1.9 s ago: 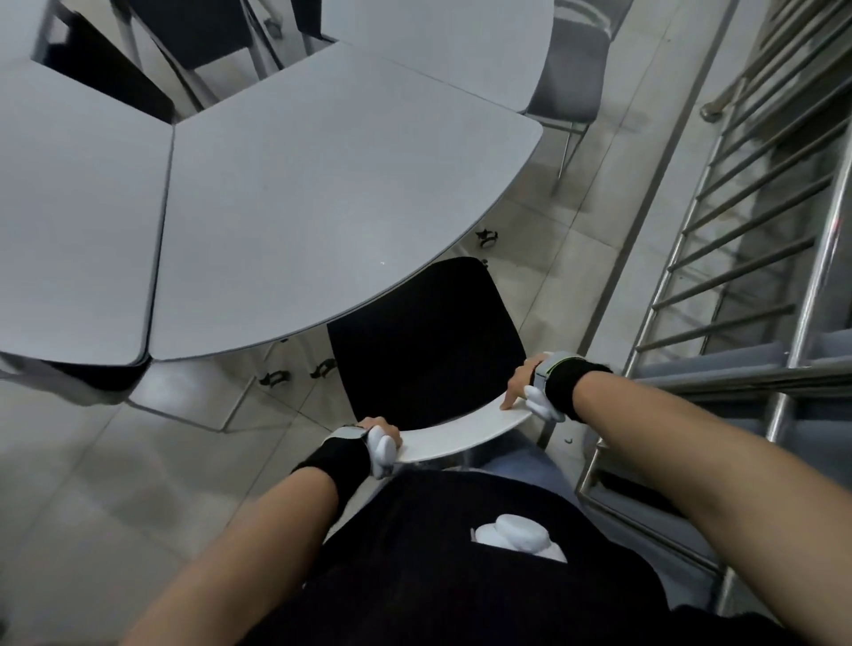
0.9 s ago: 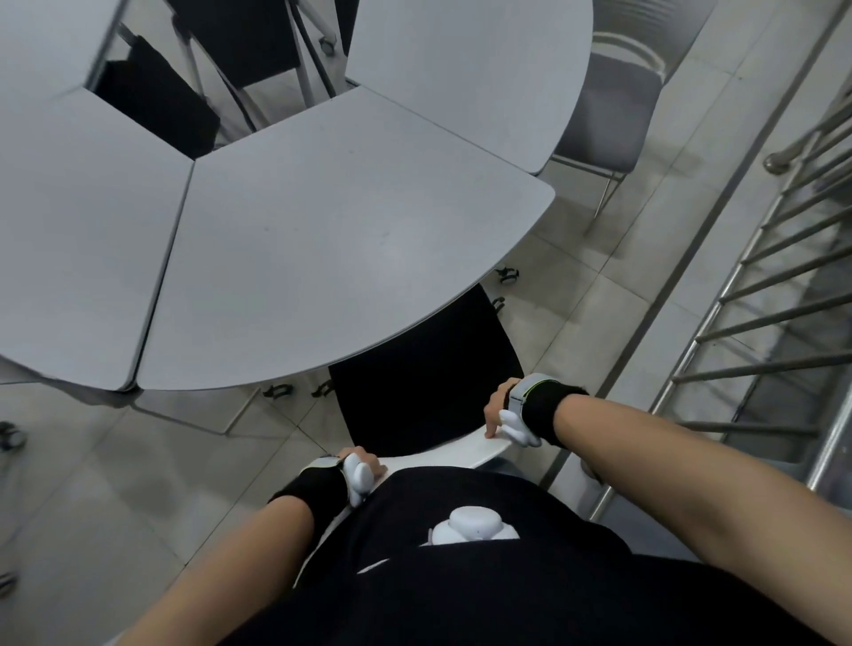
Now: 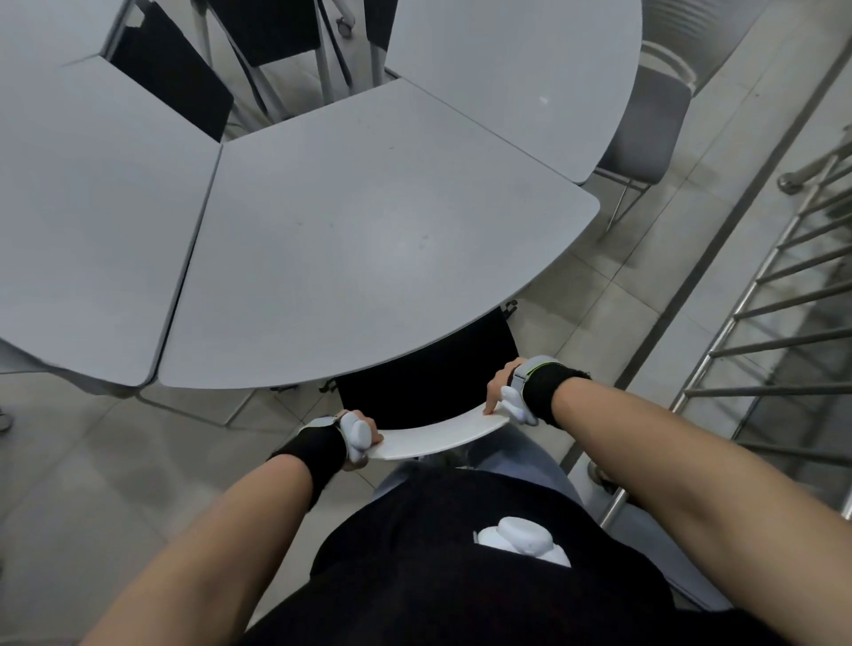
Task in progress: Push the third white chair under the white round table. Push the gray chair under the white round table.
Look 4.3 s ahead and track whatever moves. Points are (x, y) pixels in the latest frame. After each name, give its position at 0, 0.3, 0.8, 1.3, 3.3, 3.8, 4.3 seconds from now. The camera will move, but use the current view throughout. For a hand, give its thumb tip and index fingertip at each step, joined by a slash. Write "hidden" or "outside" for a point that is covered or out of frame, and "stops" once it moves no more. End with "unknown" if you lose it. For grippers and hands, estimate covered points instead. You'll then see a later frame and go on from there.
white chair with black seat: (430, 390) (425, 395) (421, 396) (414, 395) (464, 347) stops
left hand: (362, 446)/(374, 434) (358, 448)/(364, 439) (364, 444)/(365, 424) (375, 412)/(360, 416) unknown
right hand: (501, 416)/(496, 405) (505, 410)/(496, 407) (489, 399)/(492, 395) (491, 370)/(482, 372) (733, 274)/(698, 266) (810, 190)/(773, 189) outside

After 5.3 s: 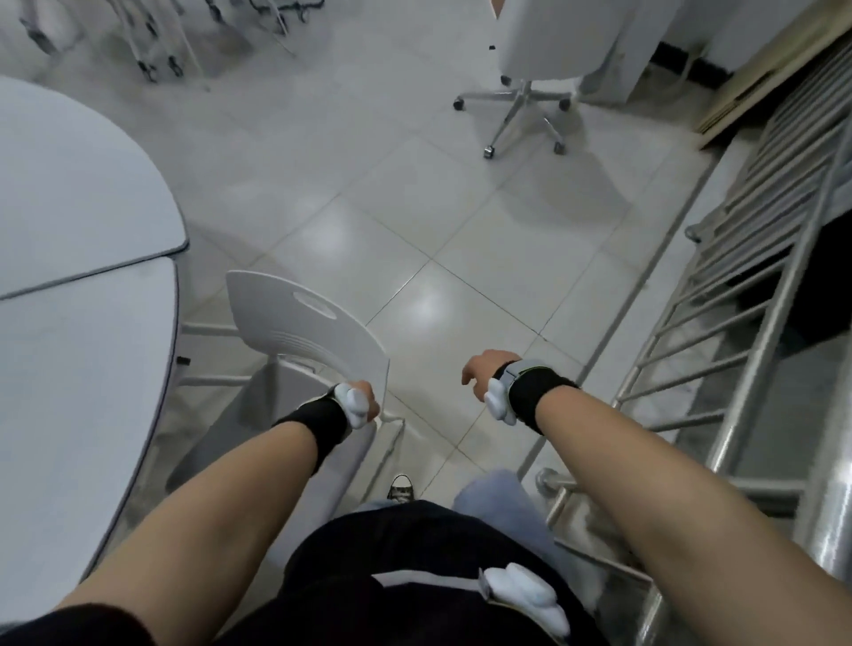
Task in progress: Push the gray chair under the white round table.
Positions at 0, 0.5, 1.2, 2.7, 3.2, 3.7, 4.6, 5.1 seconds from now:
gray chair: (286, 393) (286, 393) (294, 415) (301, 437) (288, 448) (264, 464) (235, 491) (248, 506)
left hand: (371, 402)/(369, 405) (373, 387)/(367, 394) (379, 337)/(349, 359) (382, 434)/(358, 410) (362, 479)/(344, 442) (315, 489)/(315, 494) (204, 536)/(213, 523) (209, 524)/(215, 539)
right hand: (490, 400)/(467, 379) (444, 310)/(418, 319) (313, 287)/(276, 305) (353, 352)/(349, 355) (347, 388)/(347, 388) (309, 412)/(310, 413) (229, 446)/(222, 438) (233, 455)/(231, 452)

